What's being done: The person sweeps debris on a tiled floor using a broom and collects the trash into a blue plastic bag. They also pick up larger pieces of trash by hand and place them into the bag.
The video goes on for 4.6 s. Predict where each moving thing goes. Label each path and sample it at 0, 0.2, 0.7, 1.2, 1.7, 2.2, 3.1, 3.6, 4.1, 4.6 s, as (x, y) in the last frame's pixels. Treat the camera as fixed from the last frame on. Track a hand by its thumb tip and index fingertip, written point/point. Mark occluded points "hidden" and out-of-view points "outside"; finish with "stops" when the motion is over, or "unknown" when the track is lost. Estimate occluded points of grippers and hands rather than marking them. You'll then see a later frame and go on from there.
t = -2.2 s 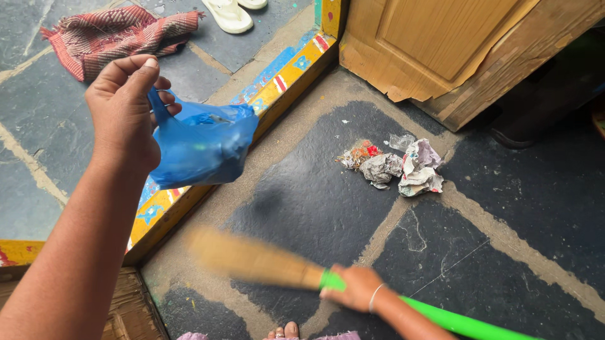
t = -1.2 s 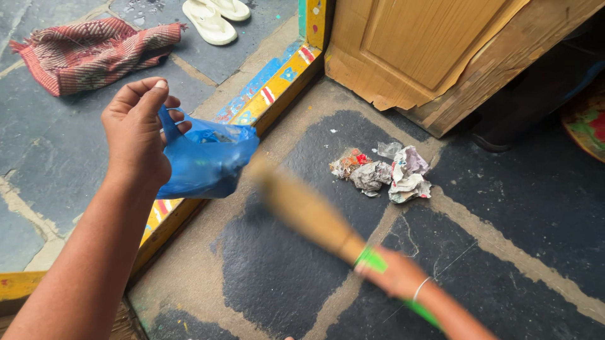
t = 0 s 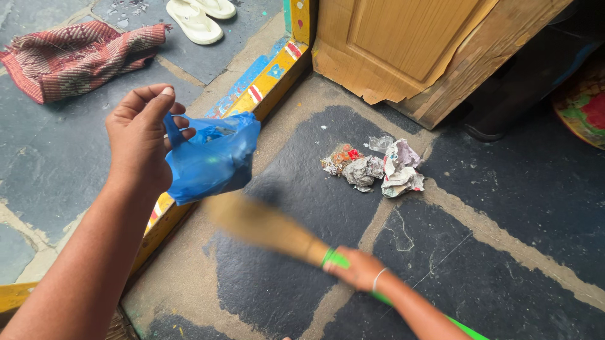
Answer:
grass broom with green handle: (326, 256) (365, 225) (370, 236) (359, 227) (302, 190) (354, 177) (433, 195) (433, 174) (377, 129) (416, 153)
blue plastic bag: (211, 158) (213, 162) (207, 165) (206, 168) (194, 160) (226, 174) (227, 178) (221, 182) stops
left hand: (170, 92)/(170, 92) (167, 95)/(168, 95) (171, 100)/(171, 99) (166, 104)/(166, 103) (162, 107)/(162, 106) (209, 122)/(208, 122) (215, 155)/(207, 143) (187, 141)/(180, 131) (212, 189)/(207, 158) (217, 185)/(197, 155)
right hand: (326, 269)/(336, 262) (363, 231)/(367, 237) (369, 245)/(377, 251) (359, 237)/(366, 239) (301, 195)/(300, 204) (347, 193)/(364, 182) (432, 214)/(448, 195) (429, 193)/(442, 176) (383, 143)/(388, 124) (430, 171)/(426, 144)

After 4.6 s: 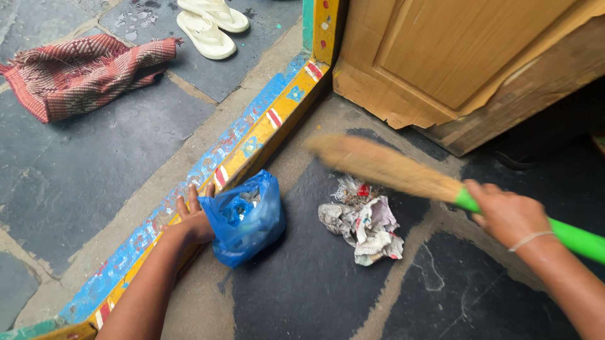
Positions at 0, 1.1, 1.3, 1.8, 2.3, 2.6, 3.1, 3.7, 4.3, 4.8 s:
grass broom with green handle: (459, 195) (496, 276) stops
large crumpled white newspaper sheet: (376, 230) (376, 230) (375, 230) (382, 234) (389, 242) (383, 241) (350, 260) (327, 269) (310, 300) (313, 288)
crumpled grey paper wad: (337, 218) (337, 218) (337, 218) (337, 218) (337, 218) (337, 218) (337, 218) (333, 222) (318, 289) (316, 287)
left hand: (239, 224)/(216, 187) (297, 218)/(296, 191) (332, 247)/(335, 221) (351, 252)/(355, 225) (378, 264)/(374, 232) (364, 242)/(352, 222) (305, 265)/(318, 236) (299, 274)/(303, 249) (296, 293)/(307, 260) (280, 286)/(298, 257)
right hand: (476, 217)/(472, 188) (416, 270)/(425, 250) (373, 263)/(394, 233) (403, 254)/(411, 242) (402, 237)/(406, 234) (417, 243)/(416, 239) (381, 262)/(382, 261) (341, 238)/(340, 215) (321, 300)/(324, 281) (353, 267)/(346, 248)

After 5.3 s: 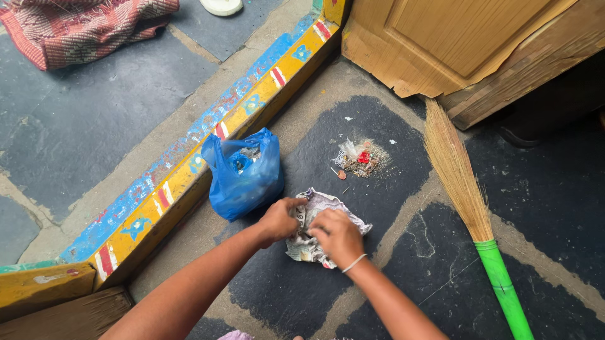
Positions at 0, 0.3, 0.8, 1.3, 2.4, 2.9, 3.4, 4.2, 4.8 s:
large crumpled white newspaper sheet: (323, 228) (325, 234) (324, 232) (324, 232) (324, 232) (324, 232) (324, 232) (324, 232) (305, 241)
crumpled grey paper wad: (309, 227) (316, 230) (327, 228) stops
debris clump with red scrap: (360, 157) (360, 157) (360, 157) (360, 157) (363, 149) (372, 150) (381, 148) (333, 192) (294, 229)
left hand: (295, 227)/(306, 202) (290, 223)/(307, 203) (288, 212)/(286, 194) (271, 291)/(275, 216) unknown
right hand: (312, 231)/(316, 228) (313, 249)/(313, 251) (379, 212)/(380, 205) (387, 200)/(426, 188) (333, 182)/(334, 157) (366, 157)/(376, 153) (378, 147)/(380, 154) (304, 222)/(302, 213) (328, 222)/(329, 218)

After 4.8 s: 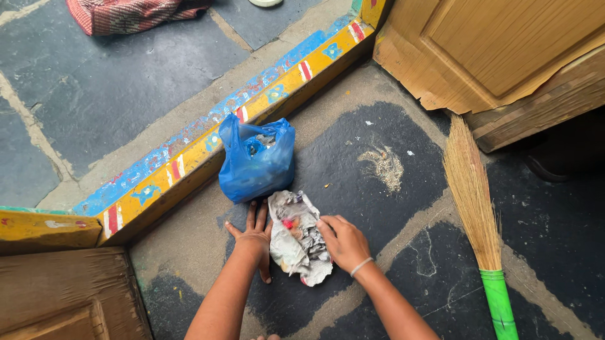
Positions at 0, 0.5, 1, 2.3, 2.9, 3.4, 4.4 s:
right hand: (325, 223)/(327, 219) (325, 228)/(316, 203) (318, 156)/(334, 125) (366, 188)/(405, 180) (375, 166)/(393, 145) (384, 200)/(377, 184) (346, 192)/(344, 184)

